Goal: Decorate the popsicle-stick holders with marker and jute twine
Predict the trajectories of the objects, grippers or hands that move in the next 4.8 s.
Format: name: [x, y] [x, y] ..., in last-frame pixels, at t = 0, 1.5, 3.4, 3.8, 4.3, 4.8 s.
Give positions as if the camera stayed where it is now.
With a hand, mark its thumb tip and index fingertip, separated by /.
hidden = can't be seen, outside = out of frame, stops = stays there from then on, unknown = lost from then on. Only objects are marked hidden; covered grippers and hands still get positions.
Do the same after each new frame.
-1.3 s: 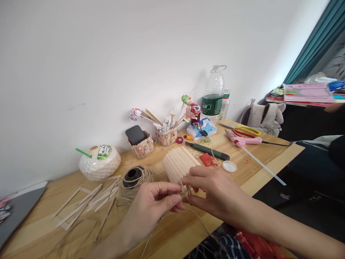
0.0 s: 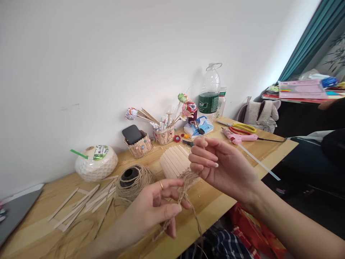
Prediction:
braided jute twine strand: [182, 194] [92, 225] outside [193, 254] outside outside
left hand: [186, 203]/[185, 185] [106, 145]/[109, 146] unknown

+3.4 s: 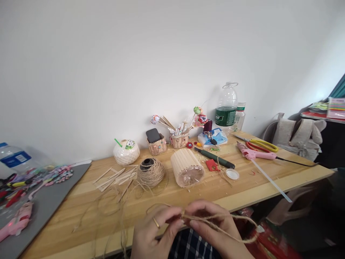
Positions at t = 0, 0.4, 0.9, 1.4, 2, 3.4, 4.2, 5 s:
braided jute twine strand: [186, 217] [182, 213] [161, 227] [170, 218] [167, 211] [175, 207] [172, 209] [180, 215]
right hand: [190, 218]/[186, 215] [186, 207]/[181, 204] [168, 244]/[172, 254] [189, 197]/[182, 197] [184, 195]/[171, 193] [179, 205]/[184, 206] [176, 204]/[176, 211] [195, 169]/[200, 170]

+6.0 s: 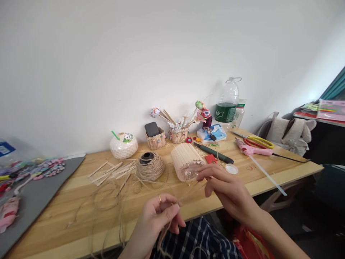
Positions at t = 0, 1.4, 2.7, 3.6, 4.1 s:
braided jute twine strand: [177, 207] [182, 191] [171, 125] [171, 126] [173, 123]
left hand: [182, 202]/[180, 207] [186, 189]/[175, 188] [170, 126]/[171, 129] [170, 125]/[171, 127] [172, 127]/[170, 132]
right hand: [211, 183]/[212, 199] [184, 178]/[185, 182] [173, 120]/[173, 122] [175, 125]/[174, 126] [180, 104]/[183, 110]

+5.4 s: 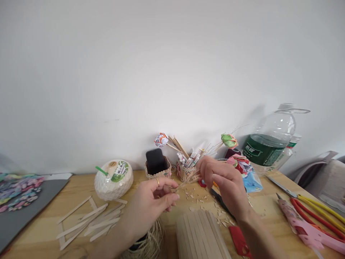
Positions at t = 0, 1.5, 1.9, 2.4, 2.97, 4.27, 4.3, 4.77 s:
braided jute twine strand: [180, 186] [168, 178] [179, 184] [179, 190] [184, 195] [178, 186] [178, 185] [176, 179]
left hand: [179, 195]/[178, 190] [170, 180]/[168, 181] [180, 189]/[175, 181] [181, 193]/[178, 189] [183, 196]/[178, 190] [179, 187]/[178, 197] [177, 185]/[177, 195] [171, 180]/[171, 180]

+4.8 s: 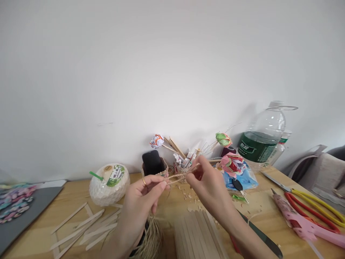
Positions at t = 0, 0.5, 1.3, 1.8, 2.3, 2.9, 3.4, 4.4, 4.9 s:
braided jute twine strand: [171, 180] [169, 185] [153, 182] [100, 176] [164, 186] [173, 190] [171, 189] [172, 180] [174, 185]
left hand: [166, 181]/[166, 182] [165, 180]/[160, 174] [159, 178]/[157, 176] [107, 168]/[100, 164] [161, 190]/[158, 190] [172, 193]/[173, 195] [168, 187]/[167, 184] [171, 185]/[170, 182] [171, 185]/[175, 194]
right hand: [190, 175]/[192, 174] [201, 190]/[205, 190] [172, 199]/[173, 208] [178, 194]/[177, 199] [175, 189]/[169, 184] [176, 191]/[177, 197] [179, 186]/[179, 186] [181, 175]/[175, 173] [178, 180]/[166, 184]

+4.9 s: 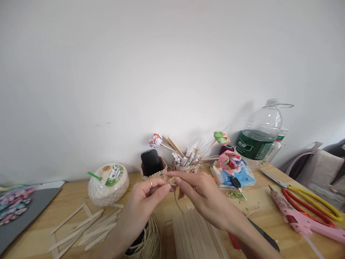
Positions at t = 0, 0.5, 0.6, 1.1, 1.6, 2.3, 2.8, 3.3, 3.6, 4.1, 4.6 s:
braided jute twine strand: [172, 183] [176, 188] [177, 188] [172, 185] [177, 188] [159, 196] [153, 187] [169, 186] [174, 184] [169, 179] [170, 180]
left hand: [169, 184]/[173, 192] [173, 191]/[173, 202] [174, 192]/[174, 205] [171, 190]/[172, 192] [175, 193]/[175, 193] [167, 181]/[165, 185] [161, 177]/[159, 181] [173, 189]/[171, 195] [170, 186]/[171, 190] [165, 181]/[165, 182] [168, 185]/[166, 181]
right hand: [176, 179]/[165, 182] [192, 158]/[189, 166] [194, 157]/[193, 163] [192, 155]/[184, 162] [191, 162]/[185, 159] [178, 187]/[162, 172] [174, 204]/[175, 216] [169, 183]/[166, 185] [182, 171]/[185, 182] [179, 175]/[184, 173] [175, 177]/[173, 182]

